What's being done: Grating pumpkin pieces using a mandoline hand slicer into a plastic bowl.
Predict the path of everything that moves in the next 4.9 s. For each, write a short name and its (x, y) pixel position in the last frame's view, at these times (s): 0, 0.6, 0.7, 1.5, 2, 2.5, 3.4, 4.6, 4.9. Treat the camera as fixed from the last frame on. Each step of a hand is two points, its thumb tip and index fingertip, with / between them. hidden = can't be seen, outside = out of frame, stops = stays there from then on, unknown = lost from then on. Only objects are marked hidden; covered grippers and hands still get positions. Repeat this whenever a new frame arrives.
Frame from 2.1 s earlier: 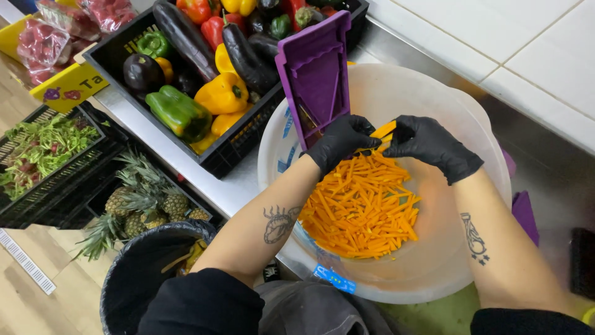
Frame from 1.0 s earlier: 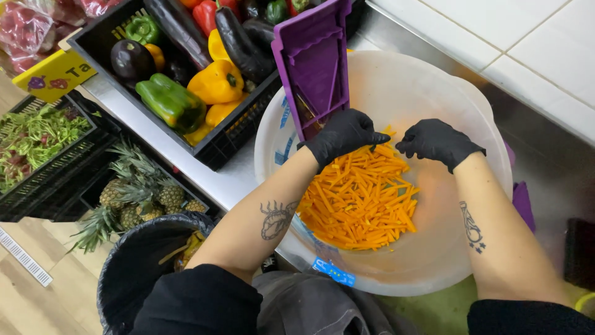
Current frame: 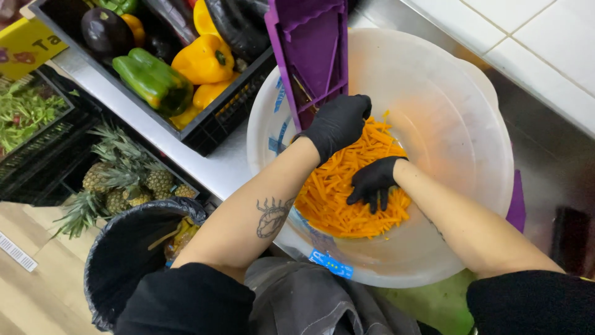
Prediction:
bunch of pumpkin strips: (353, 181) (353, 186) (355, 181) (354, 184) (353, 179) (351, 176) (397, 131) (396, 121) (393, 123)
left hand: (359, 117)/(364, 115) (368, 106)/(362, 100) (370, 105)/(363, 100) (370, 97)/(361, 93) (295, 46)/(266, 24) (297, 48)/(257, 25) (378, 122)/(379, 110) (375, 111)/(373, 107) (375, 111)/(372, 118)
right hand: (349, 204)/(356, 200) (345, 187)/(326, 156) (335, 217)/(297, 185) (358, 165)/(362, 154) (376, 142)/(378, 137) (323, 176)/(320, 172) (383, 135)/(383, 134) (380, 122)/(383, 120) (380, 126)/(381, 121)

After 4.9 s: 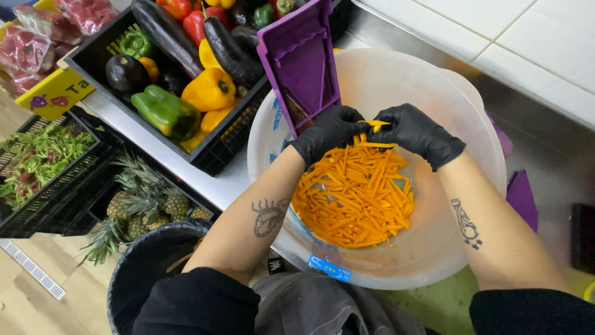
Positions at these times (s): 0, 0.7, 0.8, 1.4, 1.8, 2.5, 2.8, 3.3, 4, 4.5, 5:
purple mandoline slicer: (301, 65) (301, 65) (301, 65) (304, 77) (321, 89) (393, 150) (392, 156) (364, 228) (364, 220) (379, 257) (372, 223)
large translucent plastic bowl: (377, 168) (377, 168) (377, 168) (377, 168) (377, 168) (374, 172) (372, 167) (364, 167) stops
peeled pumpkin piece: hidden hidden hidden hidden hidden hidden hidden (488, 223) (488, 223) (506, 235) (446, 230)
bunch of pumpkin strips: (375, 134) (362, 204) stops
left hand: (367, 124)/(365, 131) (365, 145)/(345, 150) (366, 145)/(340, 144) (284, 66)/(251, 46) (309, 76)/(289, 61) (367, 161)/(362, 147) (361, 168)/(362, 151) (339, 230)/(349, 216) (331, 221)/(351, 212) (369, 330)/(381, 293) (404, 280)/(427, 262)
right hand: (372, 138)/(373, 133) (384, 145)/(381, 135) (388, 144)/(387, 136) (396, 114)/(398, 110) (513, 113)/(534, 93) (483, 171)/(507, 151) (481, 166)/(501, 148) (501, 160)/(505, 151) (403, 215)/(419, 204) (513, 233)/(515, 221) (450, 214)/(441, 188)

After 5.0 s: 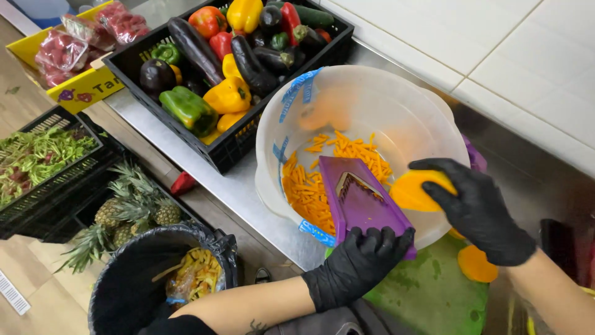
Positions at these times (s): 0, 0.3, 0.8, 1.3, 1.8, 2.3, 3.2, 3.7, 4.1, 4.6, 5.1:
purple mandoline slicer: (363, 205) (360, 207) (363, 205) (362, 207) (357, 204) (364, 210) (362, 202) (363, 201) (361, 204) (357, 200) (369, 216)
peeled pumpkin piece: (421, 191) (359, 188) (342, 157) (348, 173) (365, 195) (344, 169) (351, 180) (342, 161) (361, 195) (340, 171) (354, 189)
left hand: (389, 251)/(408, 230) (384, 251)/(404, 231) (402, 254)/(403, 231) (394, 254)/(406, 234) (399, 254)/(405, 231) (387, 261)/(410, 237) (386, 247)/(406, 225) (386, 246)/(407, 225) (385, 247)/(408, 227) (388, 248)/(400, 220) (398, 274)/(407, 245)
right hand: (424, 186)/(417, 167) (352, 188)/(351, 174) (336, 153)/(342, 147) (346, 169)/(356, 167) (358, 192)/(364, 186) (339, 161)/(350, 156) (343, 175)/(350, 172) (336, 164)/(342, 163) (353, 194)/(363, 192) (334, 173)/(342, 170) (348, 186)/(359, 185)

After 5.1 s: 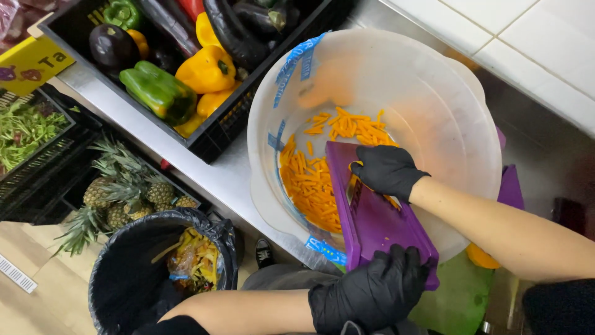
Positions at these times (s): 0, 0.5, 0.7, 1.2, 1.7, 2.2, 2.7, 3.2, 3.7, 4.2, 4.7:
peeled pumpkin piece: (360, 171) (352, 149) (347, 133) (388, 180) (370, 188) (361, 138) (372, 196) (357, 147) (355, 176) (362, 196) (352, 151)
left hand: (409, 281)/(421, 250) (406, 274)/(410, 248) (406, 280)/(410, 254) (414, 266)/(419, 243) (411, 265)/(418, 242) (413, 274)/(423, 248) (410, 270)/(421, 243) (408, 271)/(409, 250) (408, 277)/(411, 250) (402, 271)/(409, 248) (406, 268)/(402, 253)
right hand: (352, 167)/(364, 163) (344, 149)/(353, 143) (339, 134)/(349, 130) (387, 172)/(372, 174) (362, 182)/(375, 176) (351, 132)/(363, 131) (371, 186)/(372, 177) (352, 129)/(357, 129) (349, 161)/(352, 158) (358, 181)/(359, 174) (349, 131)/(353, 130)

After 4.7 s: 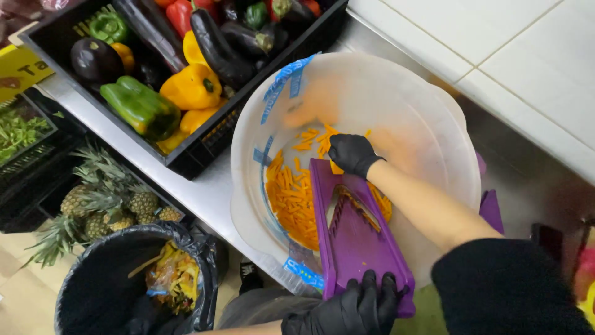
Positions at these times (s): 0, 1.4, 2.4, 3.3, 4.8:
peeled pumpkin piece: (337, 166) (337, 189) hidden (359, 215) (346, 198)
left hand: (386, 288)/(381, 273) (388, 289)/(393, 265) (386, 292)/(390, 268) (394, 293)/(404, 265) (388, 302)/(389, 272)
right hand: (333, 146)/(338, 145) (327, 174)/(329, 169) (324, 155)/(328, 153) (361, 214)/(357, 197) (347, 199)/(346, 183)

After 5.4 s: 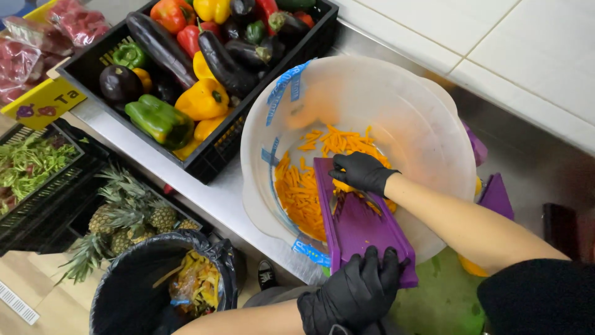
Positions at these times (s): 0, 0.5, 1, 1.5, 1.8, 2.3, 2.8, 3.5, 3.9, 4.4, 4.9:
peeled pumpkin piece: (343, 184) (339, 181) (342, 169) (340, 195) (336, 159) (354, 221) (343, 158) (342, 191) (350, 190) stops
left hand: (388, 278)/(387, 254) (385, 281)/(394, 256) (390, 290)/(392, 263) (391, 281)/(391, 257) (394, 287)/(393, 265) (392, 281)/(395, 255) (393, 285)/(391, 259) (393, 287)/(393, 256) (390, 286)/(389, 257) (392, 281)/(394, 253) (396, 283)/(398, 254)
right hand: (332, 176)/(338, 170) (328, 167)/(335, 164) (334, 157)/(340, 153) (332, 179)/(338, 175) (332, 149)/(338, 146) (345, 205)/(353, 201) (340, 148)/(343, 147) (327, 175)/(331, 173) (354, 194)/(347, 182) (355, 191)/(349, 178) (351, 187)/(348, 176)

